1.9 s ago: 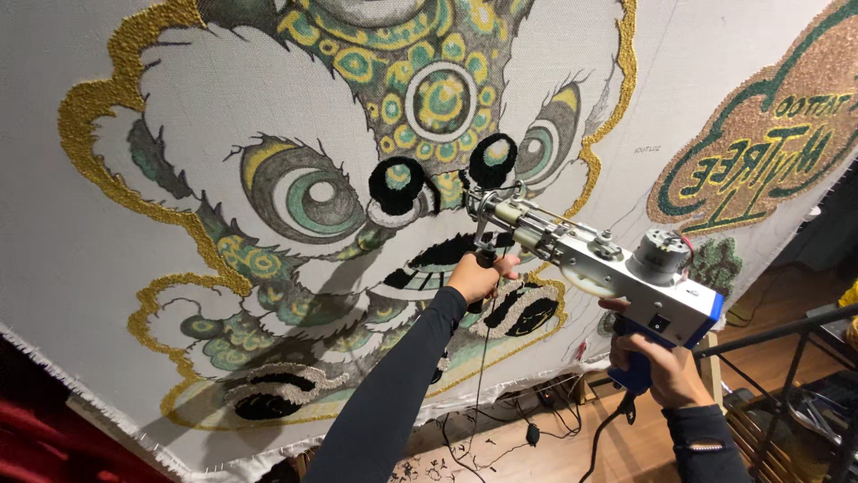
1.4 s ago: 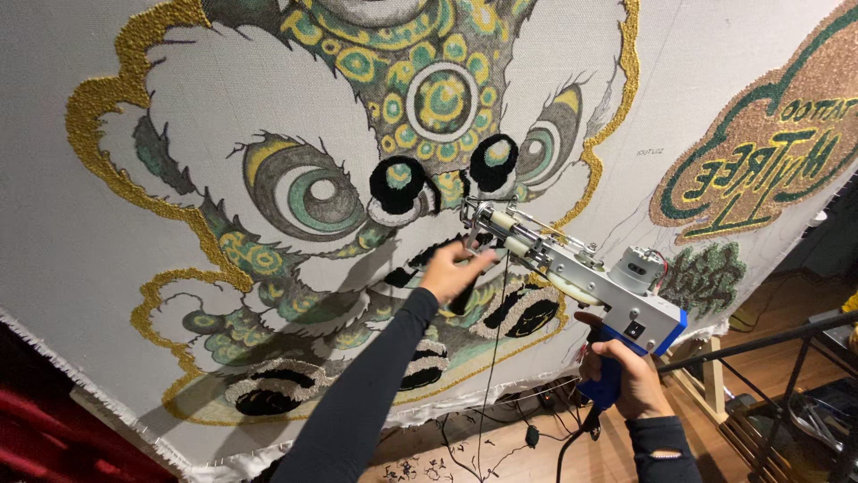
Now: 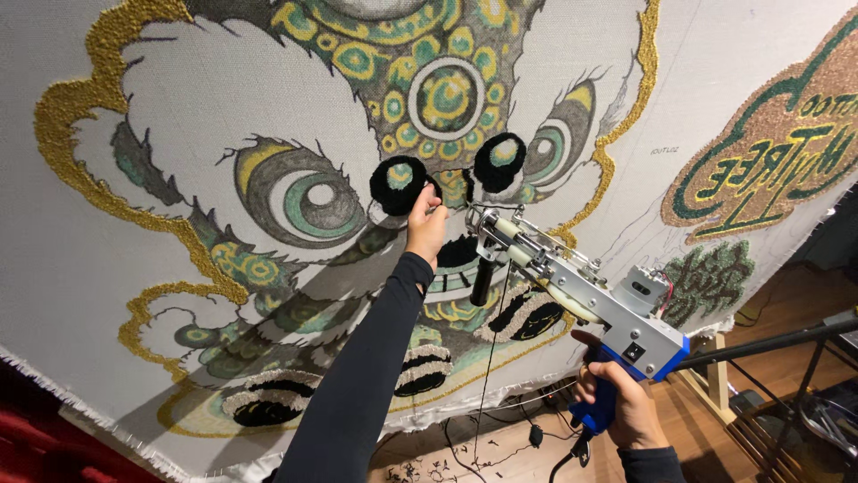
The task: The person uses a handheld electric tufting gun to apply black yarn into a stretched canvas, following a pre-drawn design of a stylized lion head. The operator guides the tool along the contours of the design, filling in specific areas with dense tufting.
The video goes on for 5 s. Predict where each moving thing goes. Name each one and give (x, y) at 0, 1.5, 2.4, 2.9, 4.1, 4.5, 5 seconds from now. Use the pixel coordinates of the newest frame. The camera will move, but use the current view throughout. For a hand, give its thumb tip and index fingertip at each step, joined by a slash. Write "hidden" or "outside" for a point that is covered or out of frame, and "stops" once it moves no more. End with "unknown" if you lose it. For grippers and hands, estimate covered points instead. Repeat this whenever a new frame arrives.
silver and blue electric tufting gun: (593, 299) (581, 296) (560, 268) (547, 250) (488, 251) stops
left hand: (445, 209)/(433, 185) (491, 272)/(494, 266) (486, 256)/(484, 257) (476, 249)/(474, 253) (405, 224)/(396, 216) stops
right hand: (598, 367)/(587, 368) (589, 358)/(587, 373) (564, 326)/(560, 331) (551, 304)/(551, 301) (495, 298)/(508, 291) stops

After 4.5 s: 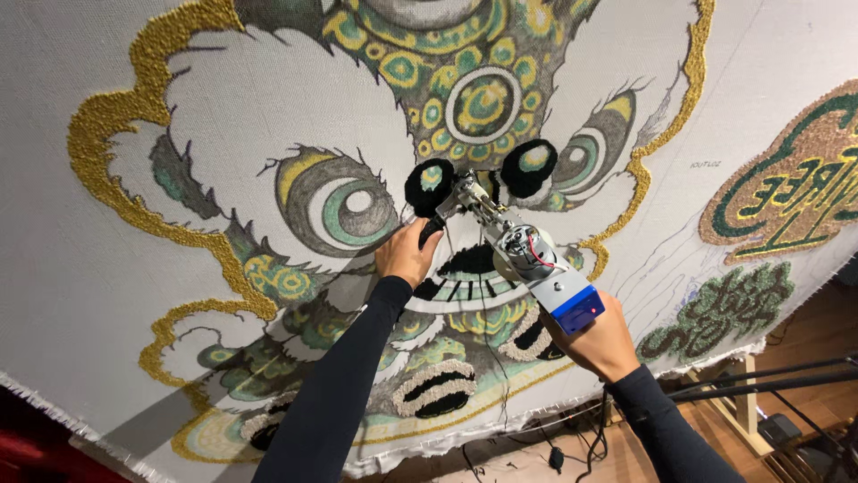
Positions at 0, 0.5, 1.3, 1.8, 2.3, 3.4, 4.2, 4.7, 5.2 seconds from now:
silver and blue electric tufting gun: (530, 260) (529, 258) (531, 256) (619, 270) (685, 291) (674, 318) (666, 323) (650, 325) (651, 328)
left hand: (440, 233)/(428, 228) (441, 230)/(428, 225) (443, 234)/(430, 222) (524, 266)/(527, 261) (566, 283)/(571, 282) (516, 255)/(502, 248) (486, 235)/(470, 199) (483, 235)/(467, 203) (553, 313)/(537, 280)
right hand: (542, 315)/(556, 306) (544, 313)/(559, 306) (553, 307)/(567, 300) (649, 343)/(650, 325) (723, 377)/(683, 334) (699, 395)/(670, 376) (679, 397)/(666, 409) (667, 406)/(634, 375) (677, 405)/(644, 391)

